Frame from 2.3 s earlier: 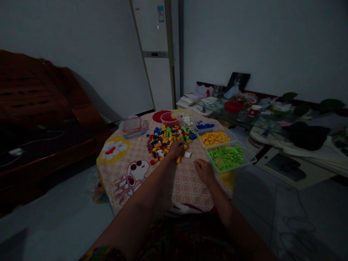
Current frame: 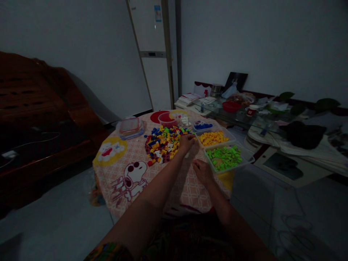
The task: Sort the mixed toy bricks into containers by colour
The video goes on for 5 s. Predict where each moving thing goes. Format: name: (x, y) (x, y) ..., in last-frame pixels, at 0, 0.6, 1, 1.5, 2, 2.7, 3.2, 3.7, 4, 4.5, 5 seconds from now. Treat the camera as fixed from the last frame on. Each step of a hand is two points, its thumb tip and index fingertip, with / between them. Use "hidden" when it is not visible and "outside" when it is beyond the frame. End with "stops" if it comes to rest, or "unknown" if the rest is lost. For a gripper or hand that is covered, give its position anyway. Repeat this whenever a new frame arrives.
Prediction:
left hand: (194, 140)/(196, 137) (186, 143)/(189, 138) (176, 146)/(175, 145) (177, 146)/(176, 144) (191, 143)/(191, 141) (182, 143)/(184, 141) unknown

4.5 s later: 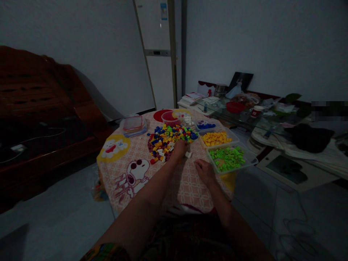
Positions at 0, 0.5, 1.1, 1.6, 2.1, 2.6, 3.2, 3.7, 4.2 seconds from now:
long yellow toy brick: (179, 159) (179, 159) (179, 159) (179, 159) (183, 151) (186, 144) (195, 141) hidden hidden
left hand: (186, 147)/(188, 146) (189, 144)/(191, 142) (198, 143)/(203, 138) (175, 148)/(175, 147) (178, 153)/(180, 146) (187, 145)/(188, 146) (192, 145)/(196, 140) (148, 153)/(150, 149) (171, 149)/(173, 145)

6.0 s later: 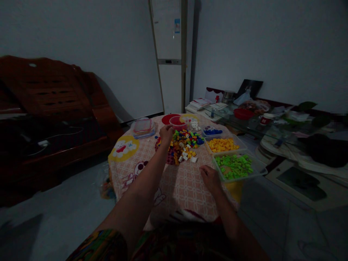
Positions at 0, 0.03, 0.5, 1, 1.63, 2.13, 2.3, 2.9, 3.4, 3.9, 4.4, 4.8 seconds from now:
white toy brick: hidden hidden hidden hidden (175, 148) (195, 123) hidden hidden hidden hidden hidden hidden
left hand: (171, 132)/(173, 129) (171, 132)/(173, 129) (172, 156)/(176, 152) (173, 152)/(175, 148) (176, 147)/(178, 147) (197, 122)/(195, 120) (183, 134)/(184, 130) (177, 152)/(178, 152) (177, 147)/(178, 150) (179, 130)/(180, 131) (169, 143)/(171, 141) (174, 157)/(177, 152)

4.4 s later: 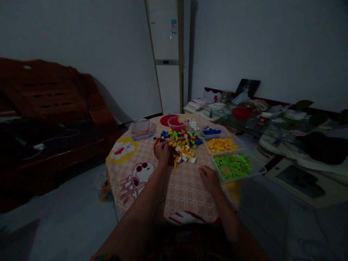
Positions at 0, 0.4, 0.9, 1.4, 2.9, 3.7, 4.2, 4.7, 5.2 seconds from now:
small yellow toy brick: hidden hidden (168, 154) (203, 145) hidden hidden hidden hidden hidden
long yellow toy brick: (176, 164) (176, 164) (176, 164) (176, 164) (177, 160) (216, 143) hidden hidden hidden
left hand: (168, 144)/(169, 141) (173, 157)/(176, 153) (172, 156)/(173, 154) (204, 148)/(205, 143) (176, 154)/(177, 155) (193, 148)/(195, 145) (175, 155)/(177, 153) (177, 156)/(178, 152) (194, 149)/(195, 145)

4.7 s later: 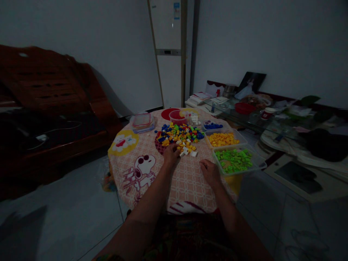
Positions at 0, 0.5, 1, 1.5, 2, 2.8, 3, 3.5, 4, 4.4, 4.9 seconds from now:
small yellow toy brick: hidden (190, 143) (197, 142) hidden hidden hidden hidden hidden hidden hidden hidden
small yellow toy brick: hidden hidden hidden hidden hidden hidden hidden (176, 153) (206, 145) hidden hidden
left hand: (178, 150)/(179, 146) (194, 144)/(196, 139) (196, 145)/(199, 138) (180, 153)/(182, 152) (179, 152)/(179, 151) (193, 146)/(196, 142) (179, 151)/(181, 148) (178, 154)/(178, 153) (205, 147)/(205, 145) (206, 142)/(208, 134) (183, 151)/(185, 150)

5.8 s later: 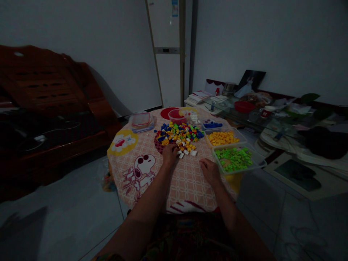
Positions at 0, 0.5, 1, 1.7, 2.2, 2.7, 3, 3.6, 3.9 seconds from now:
small yellow toy brick: hidden hidden hidden hidden (177, 143) (203, 139) hidden hidden hidden
left hand: (176, 149)/(178, 148) (176, 148)/(178, 146) (205, 142)/(207, 136) (178, 145)/(181, 143) (180, 143)/(181, 143) (206, 142)/(208, 139) (204, 142)/(207, 138) (177, 148)/(181, 146) (177, 146)/(180, 145)

